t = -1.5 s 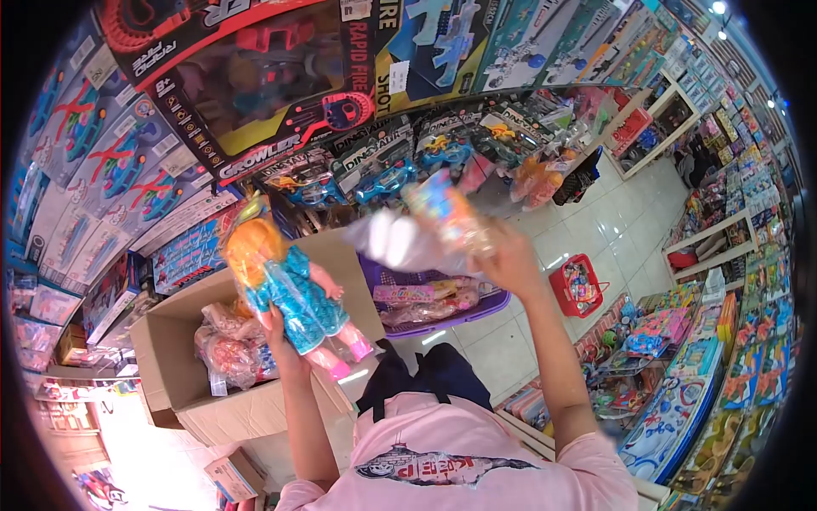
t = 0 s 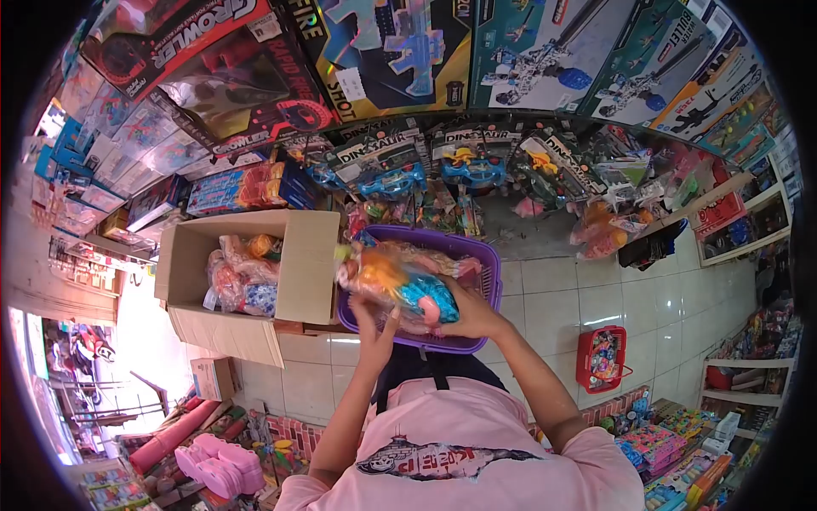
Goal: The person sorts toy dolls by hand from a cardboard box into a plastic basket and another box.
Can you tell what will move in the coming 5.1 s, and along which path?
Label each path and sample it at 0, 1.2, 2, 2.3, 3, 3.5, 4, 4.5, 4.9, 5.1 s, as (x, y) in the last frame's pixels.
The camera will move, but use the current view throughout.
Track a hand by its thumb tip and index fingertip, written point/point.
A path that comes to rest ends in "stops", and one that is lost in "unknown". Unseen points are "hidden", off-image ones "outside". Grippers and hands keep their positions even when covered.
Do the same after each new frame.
bagged baby doll in floral dress with red trim: (249, 259) (249, 259) (249, 259) (249, 259) (249, 259) (240, 251) (165, 265) (157, 290) (161, 291) (152, 278)
bagged baby doll in orange skirt with pink header: (227, 281) (227, 281) (227, 281) (227, 281) (227, 281) (227, 281) (209, 278) (188, 274) (172, 271) (149, 288)
left hand: (400, 313)/(372, 291) (375, 312)/(361, 301) (331, 425)/(335, 427) (292, 412)/(296, 413) (165, 310)/(163, 303) (216, 291)/(216, 283) (155, 269)/(163, 264) (139, 293)/(149, 286) (142, 291)/(151, 282) (138, 293)/(153, 277)
right hand: (439, 329)/(439, 276) (473, 282)/(473, 268) (420, 371)/(427, 372) (350, 354)/(356, 353) (238, 266)/(246, 255) (248, 261)/(248, 250) (151, 272)/(160, 256) (204, 288)/(227, 270) (162, 267)/(171, 253) (144, 298)/(145, 278)

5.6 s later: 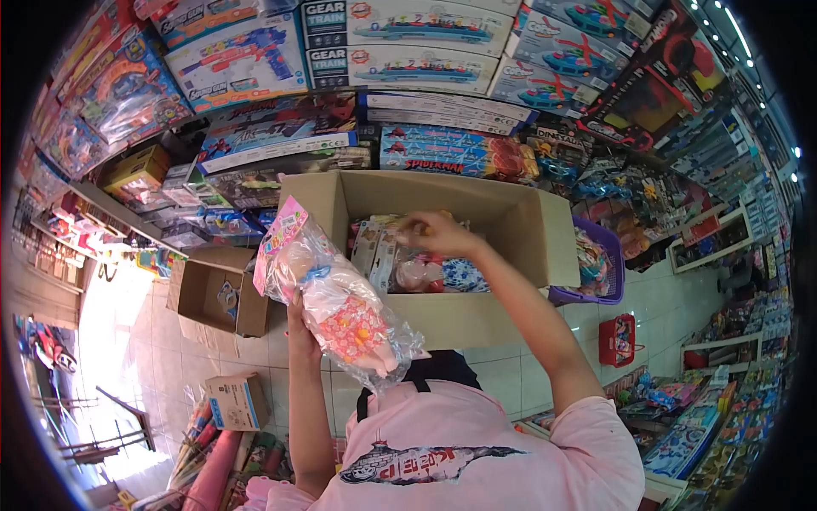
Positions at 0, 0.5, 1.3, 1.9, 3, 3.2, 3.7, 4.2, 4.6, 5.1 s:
bagged baby doll in floral dress with red trim: hidden hidden hidden hidden hidden hidden hidden (577, 275) (557, 288) (555, 288)
bagged baby doll in orange skirt with pink header: (336, 304) (338, 315) (428, 289) (478, 274) (576, 306) (582, 299) (629, 248) (628, 258) (587, 286) (575, 281)
bagged baby doll in blue floral dress: (449, 273) (442, 279) (541, 215) (590, 275) (600, 241) (600, 243) (611, 243) stops
left hand: (295, 295)/(312, 277) (297, 309)/(311, 295) (396, 277)/(397, 260) (454, 244)/(460, 231) (586, 309)/(568, 283) (595, 301)/(574, 280) (627, 253)/(608, 246) (612, 265)/(596, 262) (602, 291)/(573, 285) (594, 291)/(572, 288)
right hand: (403, 247)/(404, 234) (425, 286)/(419, 248) (561, 212)/(553, 193) (630, 262)/(617, 254) (587, 244)/(587, 234) (584, 248)/(583, 234) (656, 286)/(664, 239) (647, 280)/(647, 254) (605, 293)/(603, 277) (594, 285)/(590, 270)

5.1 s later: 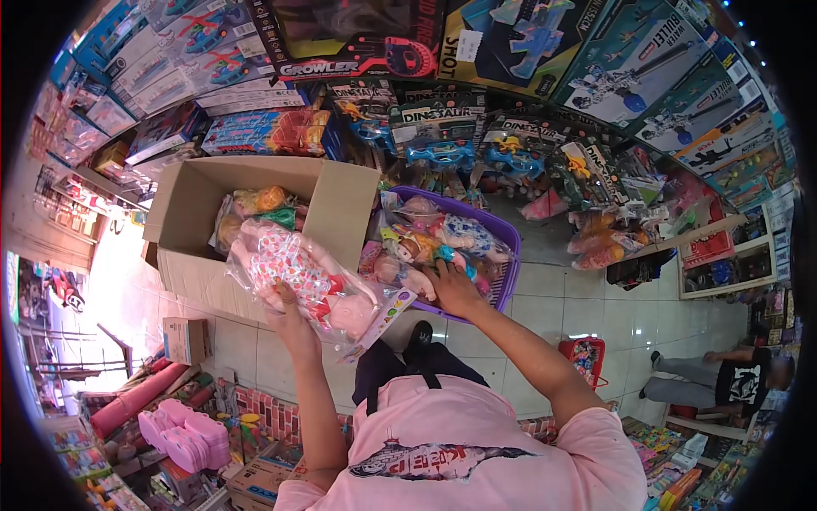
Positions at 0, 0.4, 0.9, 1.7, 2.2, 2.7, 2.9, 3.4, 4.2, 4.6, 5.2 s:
bagged baby doll in floral dress with red trim: (300, 275) (381, 251) (441, 249) (423, 251) (423, 242) stops
large bagged blonde doll in red dress: (258, 243) (258, 243) (258, 243) (258, 243) (258, 243) (258, 243) (258, 243) (258, 243) (270, 246) (269, 244) (185, 250)
left hand: (282, 286)/(276, 275) (372, 259)/(359, 254) (401, 262)/(375, 255) (406, 265)/(392, 237) (321, 361)/(320, 361) (322, 416)/(328, 418) (314, 406)/(320, 408) (214, 353)/(215, 352) (239, 222)/(231, 235) (241, 220)/(242, 228) (153, 260)/(161, 255)
right hand: (435, 289)/(427, 267) (458, 305)/(478, 249) (476, 300)/(495, 250) (449, 292)/(461, 238) (361, 327)/(355, 325) (402, 316)/(404, 309) (353, 330)/(356, 322) (197, 341)/(186, 355) (264, 236)/(267, 224) (250, 231)/(255, 217) (165, 197)/(170, 205)

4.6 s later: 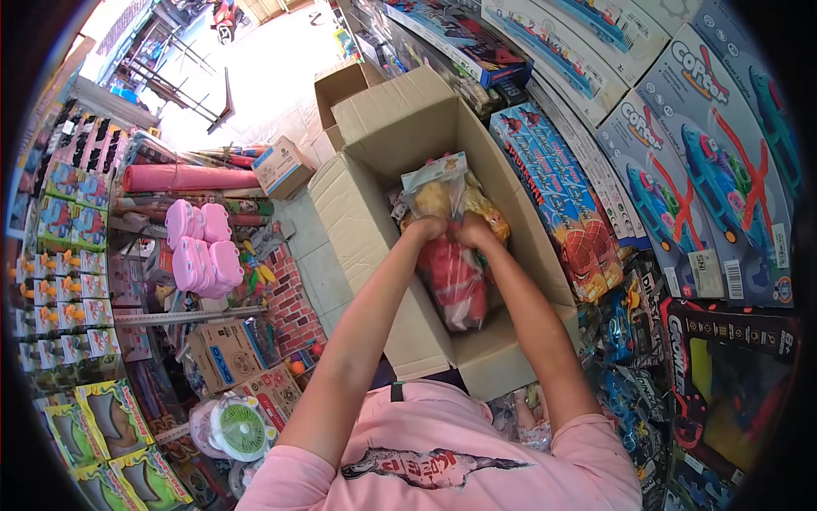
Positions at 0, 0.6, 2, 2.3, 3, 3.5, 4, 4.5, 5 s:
large bagged blonde doll in red dress: (447, 255) (379, 230) (344, 296) (338, 305) (327, 339) (412, 386) (464, 399) (469, 395) (485, 401)
bunch of bagged dolls in green and yellow dresses: (485, 217) (485, 217) (465, 210) (461, 225) (500, 423) outside (538, 465) (539, 440) (536, 446)
left hand: (450, 217)/(440, 213) (332, 218)/(345, 202) (298, 299)/(312, 284) (294, 309)/(305, 292) (288, 352)/(299, 328) (369, 399)/(389, 374) (436, 414)/(453, 390) (443, 414)/(457, 392) (467, 421)/(479, 393)
right hand: (447, 240)/(462, 226) (422, 180)/(415, 182) (462, 235)/(474, 220) (462, 233)/(470, 224) (520, 456)/(532, 437) outside (543, 489)/(553, 484) (545, 455)/(567, 450) (544, 458)/(566, 449)

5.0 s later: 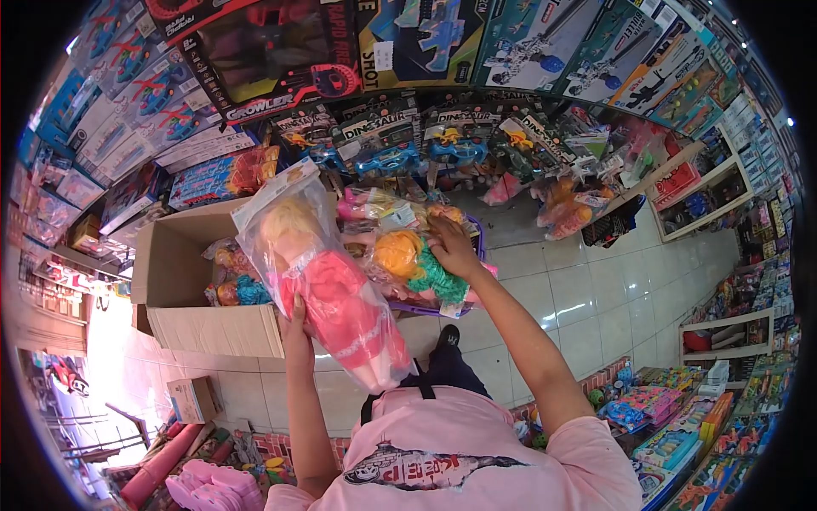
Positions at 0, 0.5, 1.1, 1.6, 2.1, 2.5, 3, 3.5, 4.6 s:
large bagged blonde doll in red dress: (327, 287) (407, 234) (403, 223) stops
bunch of bagged dolls in green and yellow dresses: (415, 252) (416, 264) (417, 280) stops
left hand: (297, 300)/(294, 285) (387, 252)/(383, 245) (400, 249)/(382, 220) (392, 264)/(375, 244) (354, 417)/(354, 423) (336, 454)/(344, 456) (175, 350)/(173, 345) (210, 272)/(207, 269) (231, 284)/(227, 285)
right hand: (434, 244)/(432, 219) (510, 225)/(504, 203) (447, 258)/(465, 231) (448, 267)/(470, 240) (460, 358)/(464, 349) (466, 356)/(471, 355) (208, 297)/(212, 298) (248, 260)/(268, 247) (271, 256)/(286, 259)

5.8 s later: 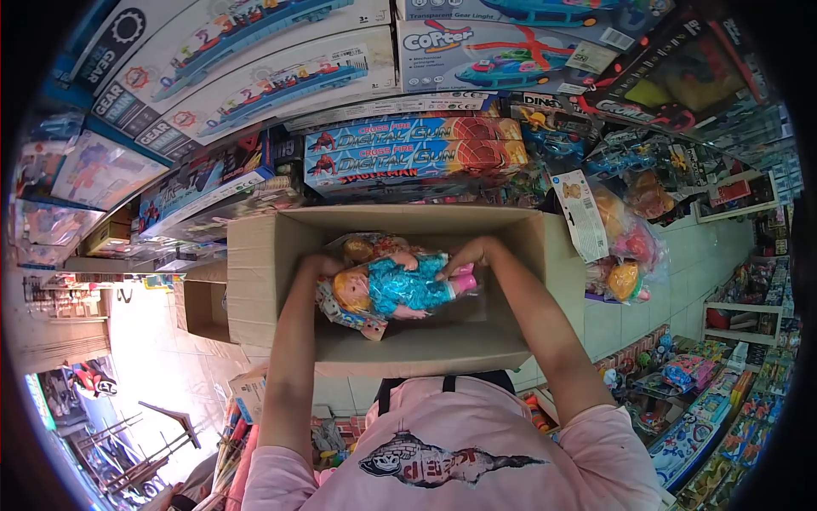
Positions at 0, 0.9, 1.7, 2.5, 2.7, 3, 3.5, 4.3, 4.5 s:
blonde doll in teal dress: (400, 286) (332, 242) (299, 351) (338, 287) (354, 267) (405, 232) (413, 299) (385, 300) (410, 295)
bagged baby doll in pink floral dress with blue collar: hidden hidden (444, 310) (502, 269) (539, 286) (462, 285) (365, 265) (332, 274) (353, 259)
small bagged blonde doll in orange floral dress: (383, 248) (383, 248) (383, 248) (383, 248) (383, 248) (383, 248) (383, 248) (425, 277) (470, 274)
left hand: (348, 276)/(341, 278) (249, 337)/(281, 258) (281, 365)/(278, 356) (307, 282)/(302, 263) (330, 254)/(327, 239) (387, 262)/(386, 247) (358, 313)/(362, 267) (334, 313)/(343, 286) (358, 291)/(370, 264)
right hand: (437, 280)/(433, 279) (402, 310)/(382, 268) (412, 299)/(420, 257) (530, 233)/(532, 215) (587, 234)/(580, 212) (507, 220)/(496, 205) (461, 198)/(425, 226) (445, 295)/(455, 281) (505, 306)/(514, 284)

